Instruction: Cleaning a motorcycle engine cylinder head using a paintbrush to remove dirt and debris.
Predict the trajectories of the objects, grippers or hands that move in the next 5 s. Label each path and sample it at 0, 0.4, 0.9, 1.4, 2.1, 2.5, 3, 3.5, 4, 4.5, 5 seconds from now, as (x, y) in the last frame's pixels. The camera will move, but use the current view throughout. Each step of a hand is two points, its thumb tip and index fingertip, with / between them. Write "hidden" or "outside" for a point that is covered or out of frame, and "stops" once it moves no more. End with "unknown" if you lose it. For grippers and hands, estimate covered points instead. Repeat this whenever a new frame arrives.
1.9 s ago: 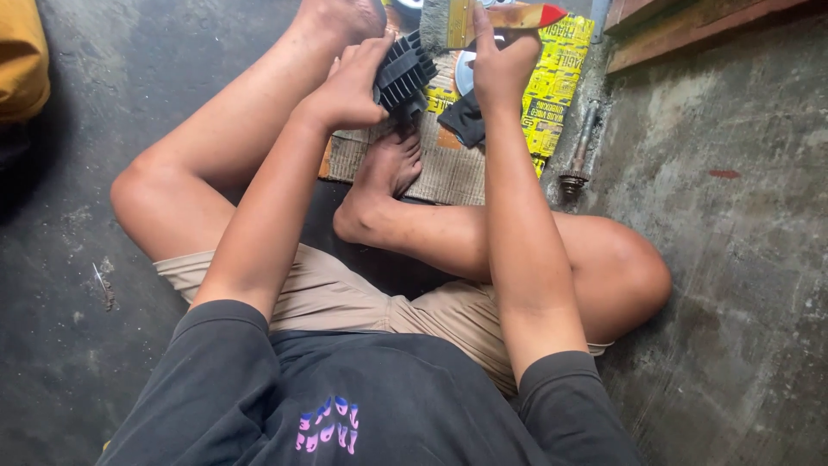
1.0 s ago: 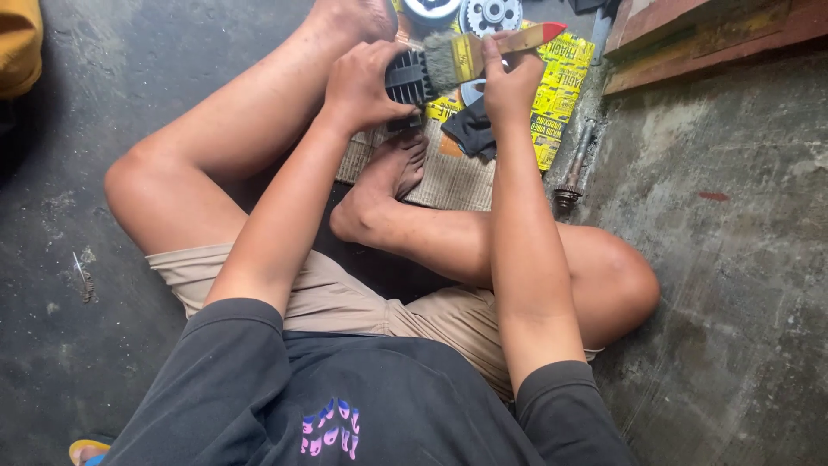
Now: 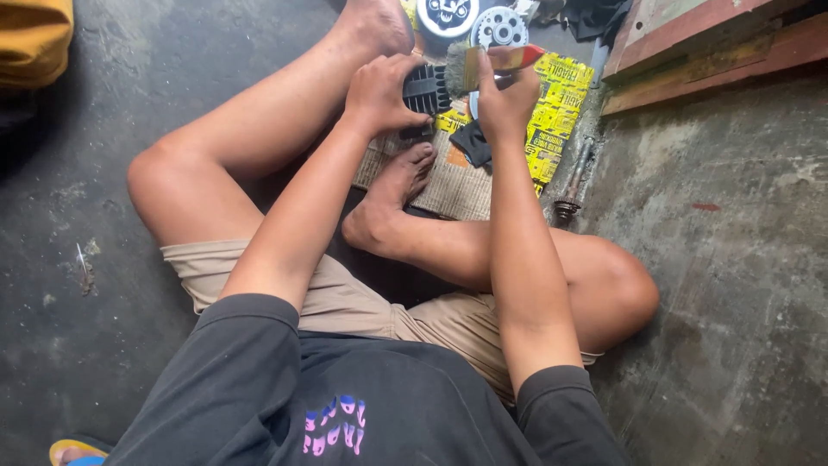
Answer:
black finned cylinder head: (423, 91) (427, 89) (428, 94) (431, 95) (451, 115) (454, 114) (461, 110) (455, 112) (456, 116) (463, 112) (463, 108)
wooden paintbrush with red tip: (498, 62) (492, 62) (485, 41) (479, 107) (536, 118) (522, 120) (548, 116) (528, 120) (534, 117) (541, 116) (543, 115)
left hand: (419, 119)/(421, 63) (422, 116)/(423, 61) (422, 120)/(426, 68) (422, 123)/(424, 70) (437, 137)/(443, 90) (447, 136)/(452, 85) (457, 136)/(462, 85) (454, 136)/(460, 83) (464, 101)/(457, 87) (459, 94)/(457, 87) (459, 90)/(455, 84)
right hand: (481, 58)/(486, 56) (480, 59)/(485, 51) (470, 46)/(474, 50) (471, 112)/(472, 96) (537, 117)/(545, 109) (522, 117)/(520, 108) (535, 111)/(540, 102) (510, 116)/(516, 106) (523, 110)/(524, 106) (529, 108)/(535, 103) (534, 109)/(535, 101)

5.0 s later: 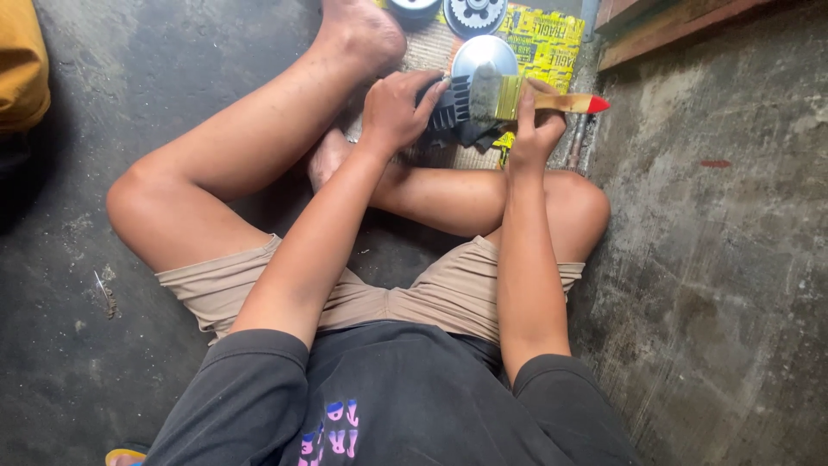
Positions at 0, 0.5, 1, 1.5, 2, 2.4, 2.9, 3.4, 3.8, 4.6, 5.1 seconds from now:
wooden paintbrush with red tip: (537, 100) (524, 104) (532, 111) (529, 110) (520, 111) (528, 110) (526, 110) (520, 115) (530, 106) (519, 114) (529, 101)
left hand: (440, 84)/(437, 76) (443, 89)/(436, 79) (435, 89)/(433, 81) (444, 94)/(439, 81) (440, 88)/(438, 89) (441, 89)/(440, 88) (441, 90)/(439, 88) (442, 94)/(440, 90) (441, 92)/(438, 90) (432, 80)/(419, 106) (437, 82)/(430, 96)
right hand: (527, 94)/(528, 84) (519, 96)/(513, 90) (521, 105)/(523, 93) (513, 104)/(518, 93) (513, 106)/(508, 96) (515, 108)/(517, 99) (510, 102)/(514, 95) (505, 105)/(513, 95) (516, 102)/(519, 93) (504, 108)/(511, 98) (513, 95)/(516, 88)

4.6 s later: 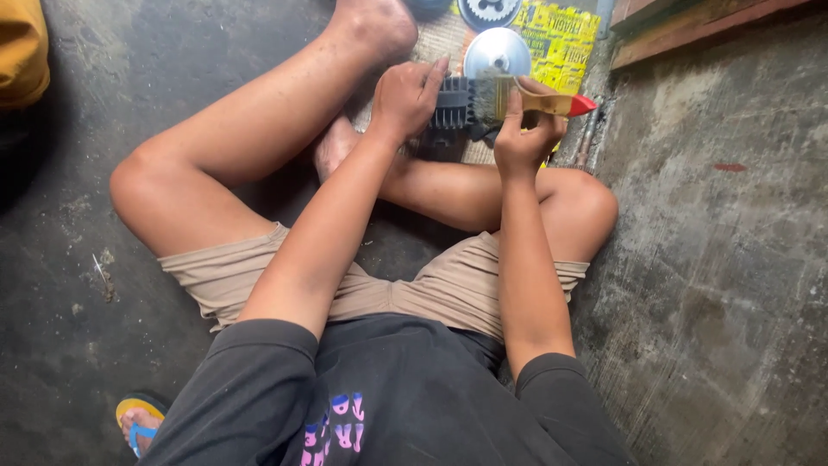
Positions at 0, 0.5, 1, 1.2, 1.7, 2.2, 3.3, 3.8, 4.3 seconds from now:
wooden paintbrush with red tip: (530, 101) (540, 88) (529, 94) (536, 88) (538, 80) (526, 89) (530, 77) (521, 79) (526, 93)
left hand: (441, 64)/(426, 91) (446, 66)/(438, 81) (448, 72)/(444, 75) (448, 73)/(446, 75) stops
right hand: (514, 95)/(522, 84) (524, 81)/(528, 74) (513, 85)/(518, 75) (524, 84)/(528, 77) (519, 72)/(525, 63) (509, 86)/(513, 77) (511, 69)/(518, 62) (506, 70)/(514, 58) (512, 83)/(518, 71)

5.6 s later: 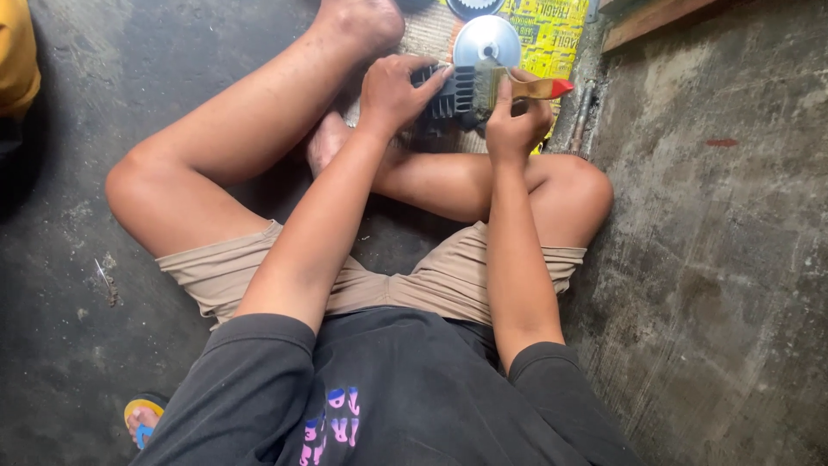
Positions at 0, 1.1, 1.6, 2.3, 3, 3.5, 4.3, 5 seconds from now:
black finned cylinder head: (446, 95) (422, 98) (435, 90) (438, 89) (448, 83) (435, 99) (408, 103) (410, 100)
wooden paintbrush with red tip: (520, 88) (525, 97) (522, 96) (519, 94) (527, 91) (532, 97) (495, 76) (498, 73)
left hand: (447, 71)/(431, 64) (425, 94)/(405, 68) (454, 101)/(407, 76) (437, 90)/(425, 56) (447, 103)/(428, 49) (433, 131)/(415, 74) (418, 137)/(397, 75) (418, 135)/(400, 72)
right hand: (505, 81)/(512, 74) (516, 88)/(517, 86) (509, 90)/(513, 80) (508, 88)/(510, 81) (516, 85)/(517, 79) (526, 90)/(527, 85) (473, 73)/(479, 64) (475, 67)/(481, 57)

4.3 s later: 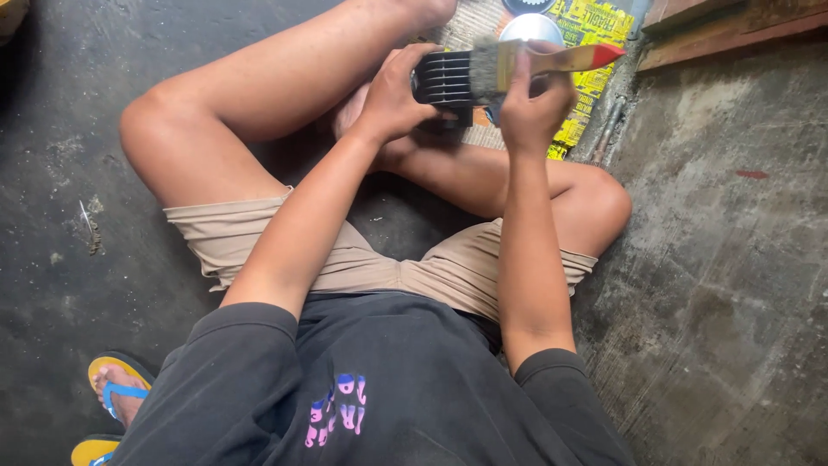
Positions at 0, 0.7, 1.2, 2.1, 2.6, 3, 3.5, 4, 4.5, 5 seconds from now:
black finned cylinder head: (444, 80) (447, 77) (455, 74) (465, 75) (466, 78) (464, 73) (463, 67) (460, 66) (451, 66) (454, 63)
wooden paintbrush with red tip: (543, 62) (549, 59) (575, 60) (556, 93) (559, 93) (556, 94) (558, 90) (554, 88) (540, 84) (539, 86)
left hand: (448, 118)/(437, 49) (448, 115)/(441, 46) (444, 112)/(443, 43) (474, 37)/(451, 50) (472, 38)/(446, 60) (467, 31)/(444, 59) (456, 28)/(437, 54) (464, 23)/(443, 47) (444, 28)/(442, 10) (442, 28)/(443, 5)
right hand: (521, 56)/(529, 47) (526, 49)/(536, 39) (554, 51)/(560, 42) (547, 81)/(550, 76) (548, 82)/(550, 73) (542, 82)/(548, 73) (543, 79)/(551, 69) (539, 76)/(546, 66) (522, 75)/(531, 63) (522, 78)/(527, 64)

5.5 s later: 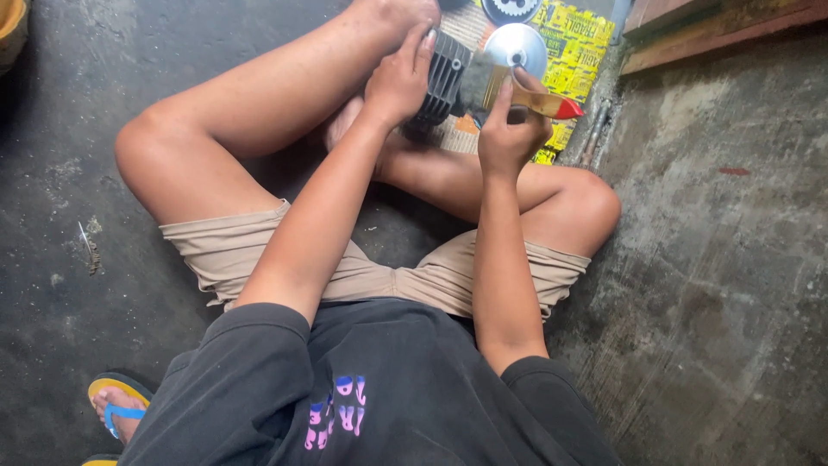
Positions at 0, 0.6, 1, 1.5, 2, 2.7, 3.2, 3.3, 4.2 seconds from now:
wooden paintbrush with red tip: (523, 96) (506, 110) (517, 95) (514, 100) (514, 102) (499, 129) (498, 118) (506, 101) (513, 124)
left hand: (427, 46)/(426, 25) (426, 48)/(425, 25) (425, 48)/(424, 27) (426, 48)/(424, 28) (424, 51)/(421, 30) (415, 37)/(420, 27) (410, 37)/(419, 40) (411, 39)/(422, 56) (429, 75)/(436, 47)
right hand: (509, 85)/(517, 73) (490, 99)/(502, 84) (503, 82)/(513, 70) (505, 89)/(517, 76) (495, 88)/(507, 75) (486, 120)/(495, 109) (485, 108)/(495, 95) (493, 91)/(504, 77) (491, 116)/(501, 101)

